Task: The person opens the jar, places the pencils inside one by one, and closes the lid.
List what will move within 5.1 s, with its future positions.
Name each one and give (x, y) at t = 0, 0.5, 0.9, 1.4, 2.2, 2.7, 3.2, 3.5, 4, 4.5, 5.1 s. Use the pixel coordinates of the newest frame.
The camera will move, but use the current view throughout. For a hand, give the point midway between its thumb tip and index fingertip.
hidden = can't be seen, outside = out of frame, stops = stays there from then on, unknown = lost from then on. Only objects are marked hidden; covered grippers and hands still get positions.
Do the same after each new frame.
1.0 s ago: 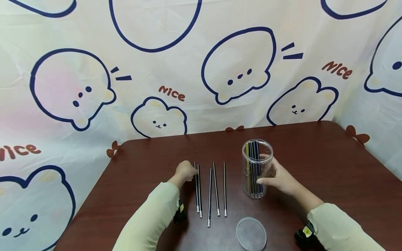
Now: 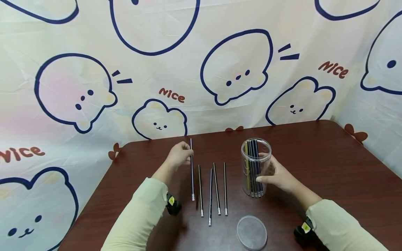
blue pencil: (192, 169) (202, 148) (218, 126) (244, 111) (258, 134) (256, 141) (254, 150) (254, 154) (254, 162) (254, 165) (255, 166)
left hand: (188, 151) (194, 128) (208, 105) (235, 94) (256, 112) (260, 116) (259, 127) (259, 132) (258, 139) (257, 142) (233, 141)

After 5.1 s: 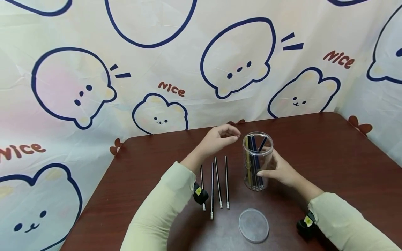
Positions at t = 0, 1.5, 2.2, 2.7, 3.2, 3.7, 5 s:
black striped pencil: (203, 185) (201, 186) (199, 178) (209, 148) (222, 110) (240, 103) (253, 142)
left hand: (235, 136) (197, 165) (196, 152) (199, 117) (207, 78) (230, 73) (259, 118)

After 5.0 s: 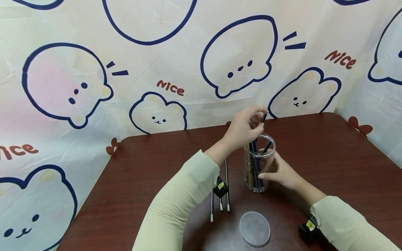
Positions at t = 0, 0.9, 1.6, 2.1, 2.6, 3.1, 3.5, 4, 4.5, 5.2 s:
black striped pencil: (257, 144) (256, 158) (258, 162) hidden hidden hidden hidden hidden hidden hidden
blue pencil: (212, 195) (212, 195) (212, 195) (212, 195) (212, 195) (212, 195) (212, 195) (213, 193) (204, 190) (197, 173)
left hand: (261, 119) (258, 133) (259, 136) (251, 131) (225, 149) (209, 168) (206, 173) (207, 176) (202, 175) (199, 155)

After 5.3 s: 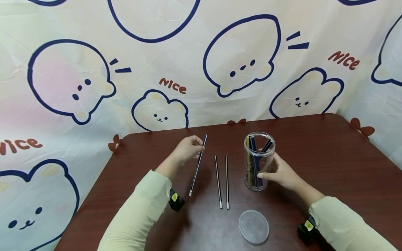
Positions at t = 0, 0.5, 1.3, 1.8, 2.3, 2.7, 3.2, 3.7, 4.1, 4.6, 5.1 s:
blue pencil: (199, 165) (213, 133) (248, 108) (258, 129) (257, 140) (255, 145) (255, 157) (255, 161) (256, 162) hidden hidden
left hand: (200, 147) (205, 114) (239, 89) (255, 106) (260, 114) (257, 121) (255, 132) (256, 134) (255, 131) (235, 140) (216, 163)

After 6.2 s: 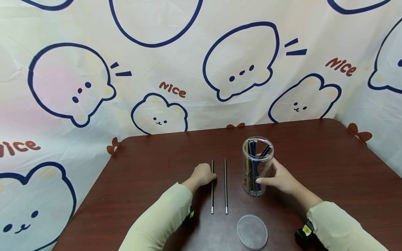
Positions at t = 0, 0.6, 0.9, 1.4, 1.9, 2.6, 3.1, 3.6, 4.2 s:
black striped pencil: (212, 187) (206, 184) (206, 173) (216, 143) (232, 121) (248, 121) (255, 136) (254, 143) (252, 141)
left hand: (208, 177) (207, 173) (206, 159) (206, 127) (217, 107) (238, 107) (246, 122) (246, 127) (240, 117)

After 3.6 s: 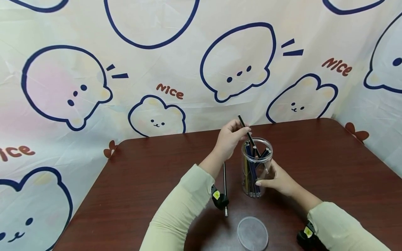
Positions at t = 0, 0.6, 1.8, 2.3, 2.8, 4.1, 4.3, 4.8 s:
black striped pencil: (225, 188) (225, 188) (225, 188) (225, 188) (225, 188) (221, 189) (219, 187) (221, 173)
left hand: (245, 128) (239, 118) (230, 137) (222, 157) (221, 169) (218, 173) (217, 171) (216, 155)

